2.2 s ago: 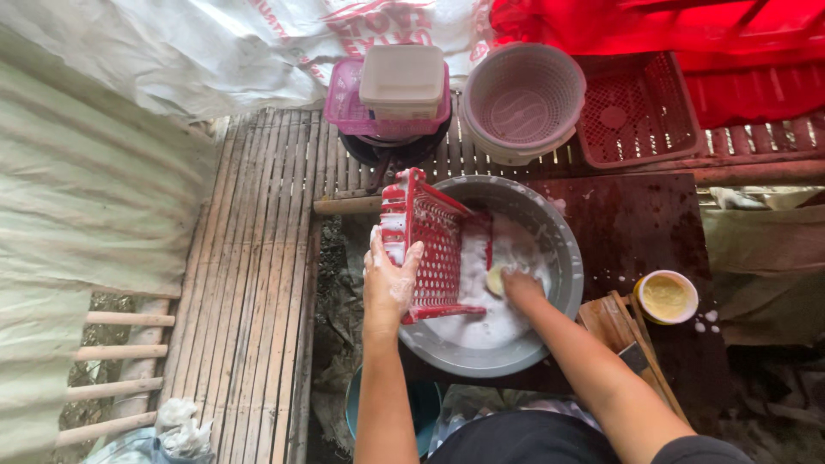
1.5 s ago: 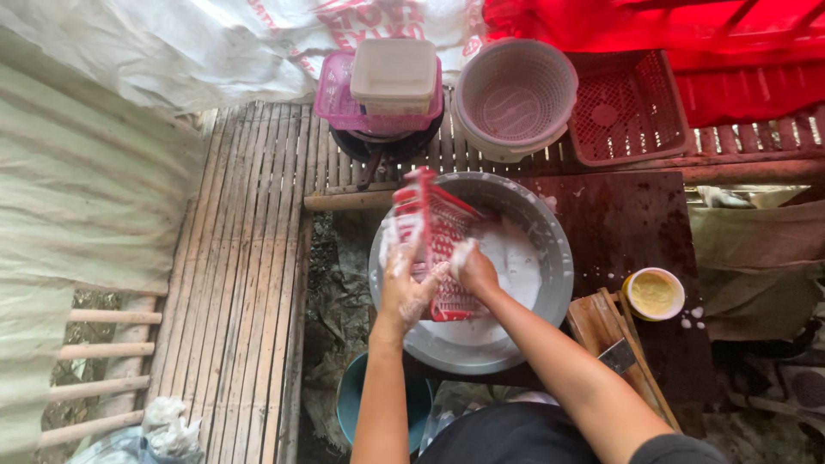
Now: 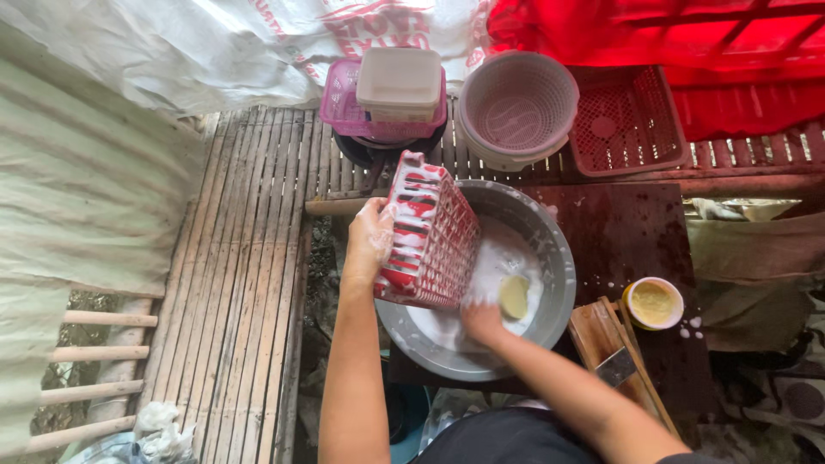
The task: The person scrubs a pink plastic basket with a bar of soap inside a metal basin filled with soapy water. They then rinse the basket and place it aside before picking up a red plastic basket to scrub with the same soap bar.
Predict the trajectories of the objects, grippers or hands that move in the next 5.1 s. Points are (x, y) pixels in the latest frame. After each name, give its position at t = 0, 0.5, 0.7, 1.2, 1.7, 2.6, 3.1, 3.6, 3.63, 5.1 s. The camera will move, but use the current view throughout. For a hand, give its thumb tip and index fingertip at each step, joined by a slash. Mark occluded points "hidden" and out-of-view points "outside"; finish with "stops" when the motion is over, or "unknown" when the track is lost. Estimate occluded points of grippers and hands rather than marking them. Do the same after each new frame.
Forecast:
red perforated plastic basket: (429, 235) (431, 246) (427, 253) (442, 258) (450, 261) (456, 262) (456, 261) (451, 267) (452, 264) (445, 268)
pink scrub brush: hidden (498, 311) (503, 299) (430, 224) (441, 199) (429, 200) (427, 190) (434, 232) (442, 227) (503, 241)
left hand: (392, 206)/(390, 204) (373, 220)/(379, 216) (378, 228)/(364, 229) (392, 232)/(371, 238) (402, 238)/(384, 237) (392, 233)/(389, 230) (391, 236)/(391, 231) (422, 242)/(371, 229) (421, 242)/(371, 230) (413, 241)/(367, 233)
right hand: (469, 316)/(469, 303) (517, 315)/(507, 298) (526, 309)/(513, 281) (427, 243)/(458, 213) (432, 221)/(434, 207) (425, 219)/(428, 205) (424, 217)/(425, 197) (437, 246)/(444, 233) (446, 242)/(453, 229) (495, 250)/(496, 226)

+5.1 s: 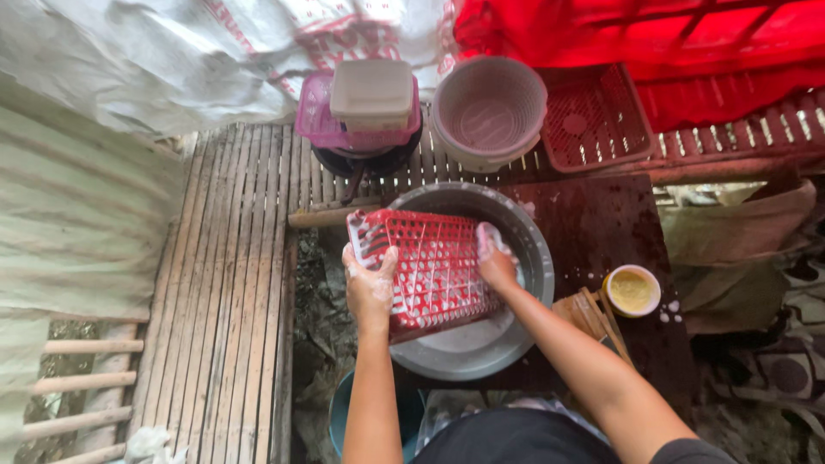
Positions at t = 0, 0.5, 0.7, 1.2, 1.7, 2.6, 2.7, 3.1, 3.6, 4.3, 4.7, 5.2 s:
red perforated plastic basket: (428, 273) (427, 271) (427, 274) (404, 270) (418, 271) (419, 268) (418, 266) (415, 263) (415, 262) (422, 243) (441, 267) (440, 249)
pink scrub brush: (486, 244) (478, 248) (486, 248) (490, 269) (418, 280) (459, 272) (460, 271) (448, 266) (437, 252) (473, 232) (424, 173) (443, 201)
left hand: (395, 248)/(350, 243) (401, 249)/(354, 241) (395, 253)/(356, 244) (366, 253)/(323, 253) (384, 245)/(342, 245) (386, 241)/(342, 237) (387, 241)/(343, 236) (386, 240)/(338, 234) (386, 240)/(338, 233) (386, 225)/(389, 207) (408, 217)/(418, 203) (415, 206)/(421, 194)
right hand: (479, 254)/(478, 229) (474, 257)/(477, 233) (484, 251)/(486, 229) (482, 282)/(491, 253) (431, 309)/(425, 299) (457, 285)/(466, 264) (460, 285)/(468, 263) (447, 283)/(452, 254) (437, 274)/(444, 247) (472, 245)/(477, 219) (413, 207)/(415, 177) (439, 231)/(440, 202)

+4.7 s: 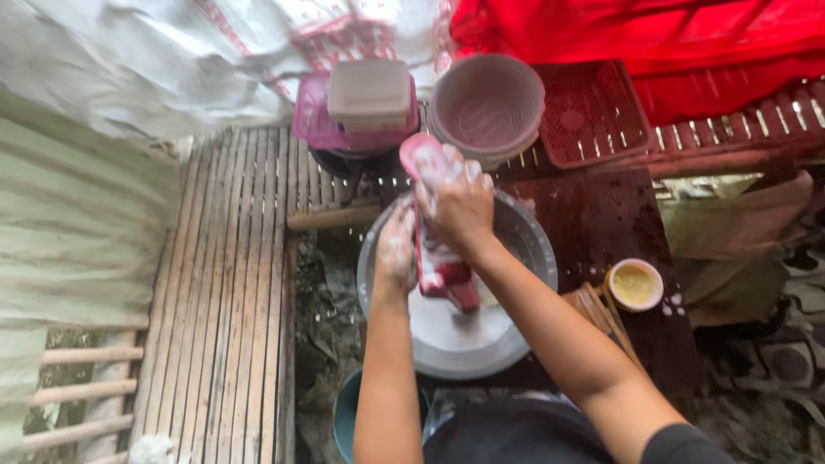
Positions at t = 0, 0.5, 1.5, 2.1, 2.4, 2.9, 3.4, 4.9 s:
red perforated plastic basket: (443, 255) (442, 238) (422, 281) (414, 264) (407, 257) (406, 261) (401, 263) (449, 283)
pink scrub brush: (425, 160) (445, 188) (434, 193) (427, 202) (466, 211) (433, 213) (431, 218) (509, 175)
left hand: (409, 206)/(420, 191) (417, 194)/(422, 182) (402, 179)/(401, 189) (385, 172)/(389, 185) (394, 178)/(402, 199) (382, 174)/(399, 199) (367, 180)/(382, 202) (399, 287)/(403, 258)
right hand: (414, 195)/(416, 165) (441, 218)/(442, 189) (442, 217)/(436, 192) (434, 231)/(429, 201) (463, 221)/(467, 203) (440, 245)/(436, 221) (433, 248)/(426, 220) (500, 197)/(512, 172)

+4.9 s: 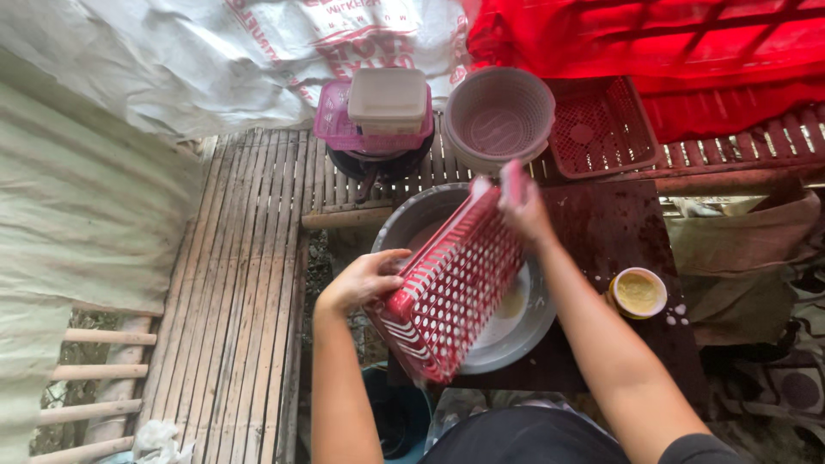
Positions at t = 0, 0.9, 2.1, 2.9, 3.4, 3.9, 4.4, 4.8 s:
red perforated plastic basket: (451, 284) (466, 206) (450, 237) (471, 240) (463, 246) (448, 233) (434, 234) (434, 238)
pink scrub brush: (513, 184) (510, 260) (428, 209) (466, 155) (429, 186) (453, 178) (475, 166) (490, 185)
left hand: (403, 282)/(408, 256) (421, 244)/(421, 237) (404, 235)/(425, 239) (435, 186)/(438, 179) (418, 194)/(427, 190) (373, 190)/(399, 200) (358, 209)/(384, 218) (419, 186)/(405, 191)
right hand: (504, 204)/(516, 182) (499, 266)/(514, 246) (433, 238)/(424, 212) (465, 190)/(463, 161) (448, 216)/(439, 189) (466, 208)/(461, 182) (468, 191)/(469, 164) (477, 206)/(493, 185)

